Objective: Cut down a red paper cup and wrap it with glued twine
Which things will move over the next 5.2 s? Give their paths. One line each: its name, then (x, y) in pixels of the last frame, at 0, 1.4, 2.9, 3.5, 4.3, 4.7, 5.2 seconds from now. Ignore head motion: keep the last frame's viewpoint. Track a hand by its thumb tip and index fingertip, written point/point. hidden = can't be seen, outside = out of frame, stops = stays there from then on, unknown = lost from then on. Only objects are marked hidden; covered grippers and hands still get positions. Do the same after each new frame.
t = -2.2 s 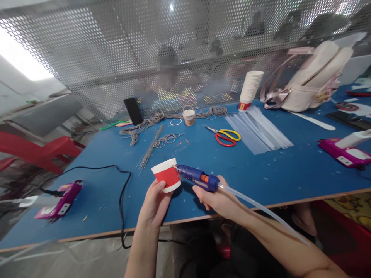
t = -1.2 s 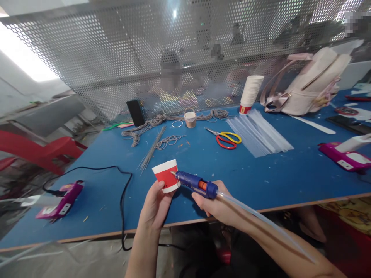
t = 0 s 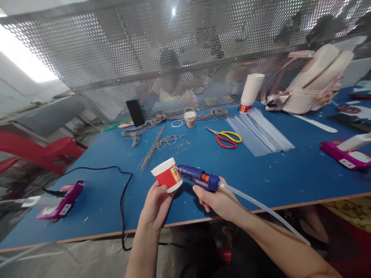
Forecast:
blue hot glue gun: (199, 178) (198, 179) (195, 183) (198, 181) (197, 184) (199, 180) (194, 187)
right hand: (192, 189)/(203, 202) (191, 190)/(203, 202) (191, 192)/(203, 201) (194, 190)/(205, 200) (193, 193)/(204, 202) (195, 190)/(207, 201) (190, 197)/(202, 203)

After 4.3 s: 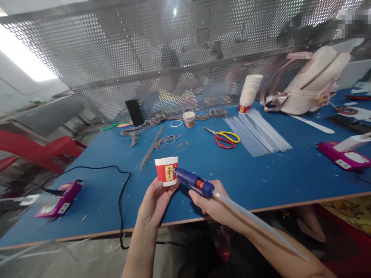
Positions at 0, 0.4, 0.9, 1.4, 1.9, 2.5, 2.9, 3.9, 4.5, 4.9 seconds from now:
blue hot glue gun: (195, 183) (197, 180) (192, 186) (190, 189) (192, 187) (191, 187) (197, 177) (197, 178) (198, 175) (195, 177)
left hand: (164, 178)/(167, 169) (162, 179)/(164, 168) (165, 179)/(166, 169) (172, 184)/(169, 171) (173, 178)/(170, 171) (174, 184)/(171, 174) (171, 183)/(170, 172) (170, 184)/(170, 174) (163, 183)/(166, 171) (159, 182)/(162, 166)
right hand: (190, 192)/(202, 201) (192, 189)/(205, 200) (187, 196)/(199, 202) (185, 199)/(196, 205) (188, 198)/(199, 204) (188, 198)/(200, 206) (191, 188)/(202, 202) (190, 191)/(201, 201) (192, 185)/(203, 203) (189, 188)/(199, 206)

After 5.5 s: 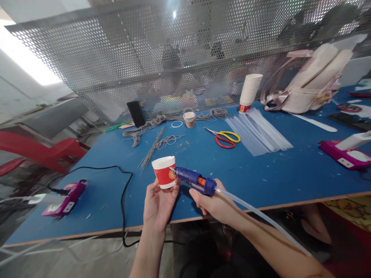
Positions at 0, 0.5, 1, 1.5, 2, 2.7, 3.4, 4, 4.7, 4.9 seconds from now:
left hand: (160, 179)/(166, 166) (168, 179)/(166, 167) (163, 178)/(168, 170) (162, 178)/(169, 168) (162, 177)/(170, 168) (163, 177)/(167, 168) (163, 177)/(165, 172) (167, 178)/(167, 169) stops

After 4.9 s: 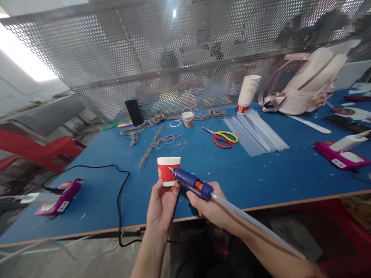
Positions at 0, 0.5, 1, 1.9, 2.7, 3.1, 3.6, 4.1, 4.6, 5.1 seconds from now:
blue hot glue gun: (193, 184) (197, 181) (193, 184) (195, 182) (199, 179) (195, 183) (198, 181) (198, 181) (193, 186) (199, 182)

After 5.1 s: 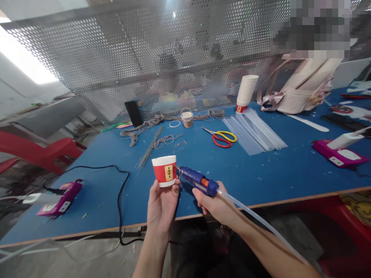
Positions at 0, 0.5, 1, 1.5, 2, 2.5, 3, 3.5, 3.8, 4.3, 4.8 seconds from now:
left hand: (161, 179)/(166, 166) (162, 178)/(168, 168) (162, 179)/(165, 167) (161, 179)/(165, 167) (161, 179)/(167, 167) (161, 179)/(168, 169) (160, 179)/(167, 168) (160, 179)/(168, 168) (160, 179)/(169, 168) (162, 178)/(165, 168) (164, 180)/(157, 177)
right hand: (191, 191)/(201, 201) (191, 191)/(201, 202) (189, 194)/(196, 202) (193, 195)/(196, 196) (193, 190)/(202, 198) (194, 188)/(203, 197) (196, 187)/(204, 196) (193, 189)/(199, 197) (194, 186)/(205, 201) (191, 193)/(200, 199) (193, 192)/(201, 199)

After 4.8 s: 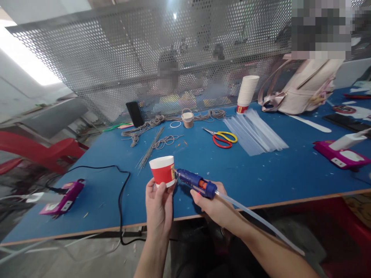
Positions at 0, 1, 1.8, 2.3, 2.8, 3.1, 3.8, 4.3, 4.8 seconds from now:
blue hot glue gun: (197, 183) (193, 189) (194, 189) (195, 188) (195, 188) (192, 189) (193, 187) (195, 186) (197, 186)
left hand: (164, 181)/(157, 177) (173, 185)/(154, 179) (159, 189)/(165, 183) (157, 188)/(163, 185) (163, 185)/(157, 180) (166, 184)/(152, 180) (166, 182)/(148, 181) (163, 181)/(153, 181) (159, 182)/(156, 180)
right hand: (193, 192)/(200, 200) (190, 199)/(199, 205) (191, 199)/(201, 205) (193, 198)/(204, 205) (193, 198)/(202, 204) (190, 199)/(199, 205) (191, 198)/(200, 205) stops

